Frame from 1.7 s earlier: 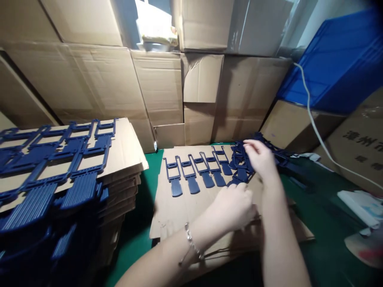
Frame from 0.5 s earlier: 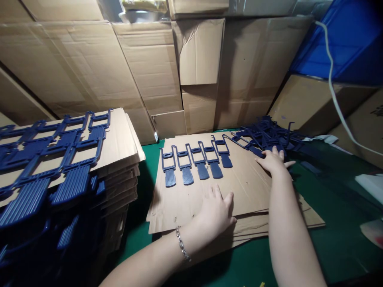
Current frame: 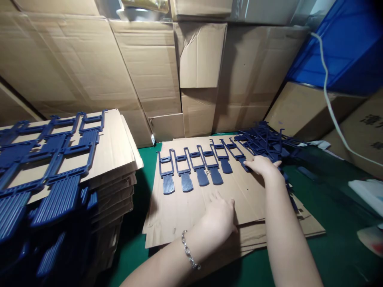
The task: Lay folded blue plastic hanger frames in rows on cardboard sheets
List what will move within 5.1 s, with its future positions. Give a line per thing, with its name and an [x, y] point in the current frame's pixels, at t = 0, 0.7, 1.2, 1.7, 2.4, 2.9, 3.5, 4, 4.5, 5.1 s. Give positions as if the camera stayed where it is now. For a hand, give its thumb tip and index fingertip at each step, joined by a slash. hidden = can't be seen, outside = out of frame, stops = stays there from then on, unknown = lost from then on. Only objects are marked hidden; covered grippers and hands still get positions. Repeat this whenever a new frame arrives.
bunch of blue hanger frames: hidden [277, 158] [299, 149] [236, 140] [190, 157] [189, 157] [193, 159] [195, 163] [193, 165] [198, 173]
left hand: [238, 236]/[231, 200] [238, 234]/[232, 199] [242, 236]/[230, 201] [234, 168]/[227, 154] [189, 149]/[190, 141] [186, 148]/[188, 140] [190, 147]/[195, 143] [194, 147]/[201, 146] [188, 146]/[192, 147] [191, 146]/[198, 154]
right hand: [246, 162]/[250, 163] [269, 162]/[286, 159] [289, 154]/[308, 157] [230, 147]/[235, 144] [254, 146]/[267, 136] [259, 145]/[275, 139] [274, 141]/[277, 139] [267, 128]/[271, 126] [235, 151]/[236, 144] [224, 192]/[211, 173]

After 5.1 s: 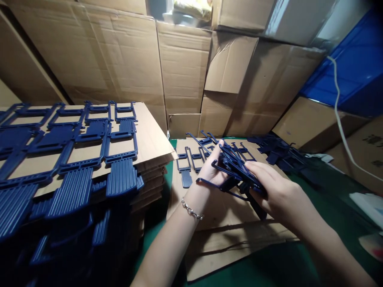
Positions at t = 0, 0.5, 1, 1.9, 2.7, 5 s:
bunch of blue hanger frames: [230, 166] [230, 165] [252, 171] [226, 158] [216, 157] hidden
brown cardboard sheet: [230, 187] [230, 187] [230, 187] [230, 187] [236, 179] [237, 179]
left hand: [224, 142]/[231, 149] [229, 157]/[221, 154] [252, 159]/[250, 154] [229, 146]/[223, 141] [219, 142]/[212, 136] unknown
right hand: [257, 184]/[245, 167] [286, 203]/[278, 195] unknown

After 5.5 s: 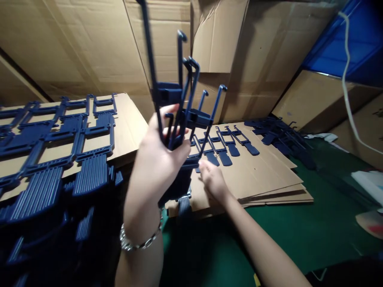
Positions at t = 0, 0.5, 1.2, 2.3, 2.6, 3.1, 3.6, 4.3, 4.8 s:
bunch of blue hanger frames: [178, 124] [212, 144] [117, 103] [160, 114] [182, 123] [216, 146] [191, 123] [186, 123] [201, 136]
blue plastic hanger frame: hidden hidden [220, 168] [199, 180] [201, 186] [203, 187] stops
blue plastic hanger frame: hidden hidden hidden hidden hidden hidden [232, 171] [221, 185] [220, 187]
left hand: [189, 140]/[179, 107] [225, 151]/[217, 142] [145, 129]/[122, 103] [171, 124]/[162, 117] [194, 130]/[188, 125] [225, 144]/[221, 138] [197, 127]/[197, 122] [192, 126]/[188, 119] [204, 135]/[203, 127]
right hand: [200, 162]/[194, 161] [223, 153]/[216, 155] [220, 167]/[222, 171] [190, 180]/[199, 160] [199, 167]/[200, 160] [225, 153]/[217, 156] [234, 156]/[232, 149] [224, 170]/[221, 162] [221, 170]/[219, 160]

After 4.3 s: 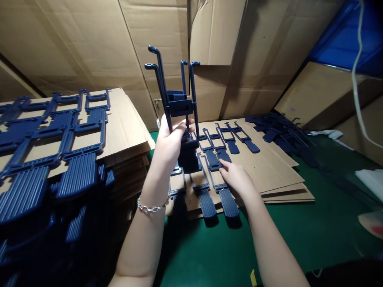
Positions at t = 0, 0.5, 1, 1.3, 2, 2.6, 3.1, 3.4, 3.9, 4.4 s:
bunch of blue hanger frames: [181, 120] [197, 134] [222, 152] hidden hidden hidden hidden hidden hidden hidden
blue plastic hanger frame: hidden hidden hidden [247, 161] [242, 181] [241, 183] [236, 182] [233, 180] [232, 177] [232, 177]
blue plastic hanger frame: hidden hidden hidden [217, 137] [193, 115] [198, 119] [200, 118] [204, 119] [206, 119] [204, 122]
left hand: [188, 123]/[183, 115] [201, 132]/[200, 124] [232, 151]/[227, 147] [232, 143]/[225, 137] [199, 124]/[197, 119] [201, 124]/[202, 122] [204, 125]/[204, 123] [206, 127]/[206, 123] stops
right hand: [223, 169]/[220, 160] [219, 168]/[217, 158] [230, 151]/[227, 160] [248, 147]/[244, 140] [247, 167]/[243, 162] [246, 169]/[242, 166] [241, 171]/[235, 169] [239, 170]/[235, 170] [237, 152]/[236, 146] [247, 147]/[244, 140]

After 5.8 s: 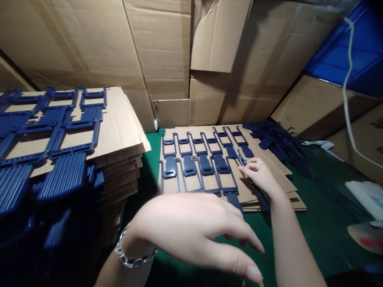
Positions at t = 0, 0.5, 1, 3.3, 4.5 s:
left hand: [264, 284]/[275, 261] [242, 231]/[253, 203] [245, 215]/[250, 194] [276, 233]/[272, 214] [193, 132]/[205, 131]
right hand: [240, 166]/[247, 176] [237, 169]/[241, 158] [236, 169]/[240, 158] [311, 142]/[312, 143] [269, 161]/[264, 156]

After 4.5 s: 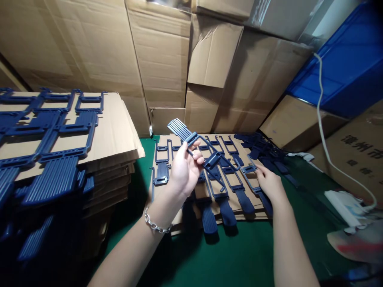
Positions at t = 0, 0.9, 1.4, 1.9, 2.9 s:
blue plastic hanger frame: [160, 185] [160, 185] [160, 185] [160, 185] [158, 213]
blue plastic hanger frame: [204, 199] [204, 199] [204, 199] [204, 199] [205, 208]
blue plastic hanger frame: [221, 194] [221, 194] [221, 194] [221, 194] [223, 205]
blue plastic hanger frame: [197, 150] [247, 175] [300, 183] hidden hidden
left hand: [187, 141]/[198, 141] [242, 175]/[245, 183] unknown
right hand: [258, 171]/[254, 166] [254, 173]/[240, 173] [293, 168]/[296, 171] [272, 170]/[270, 171] [261, 179]/[261, 182]

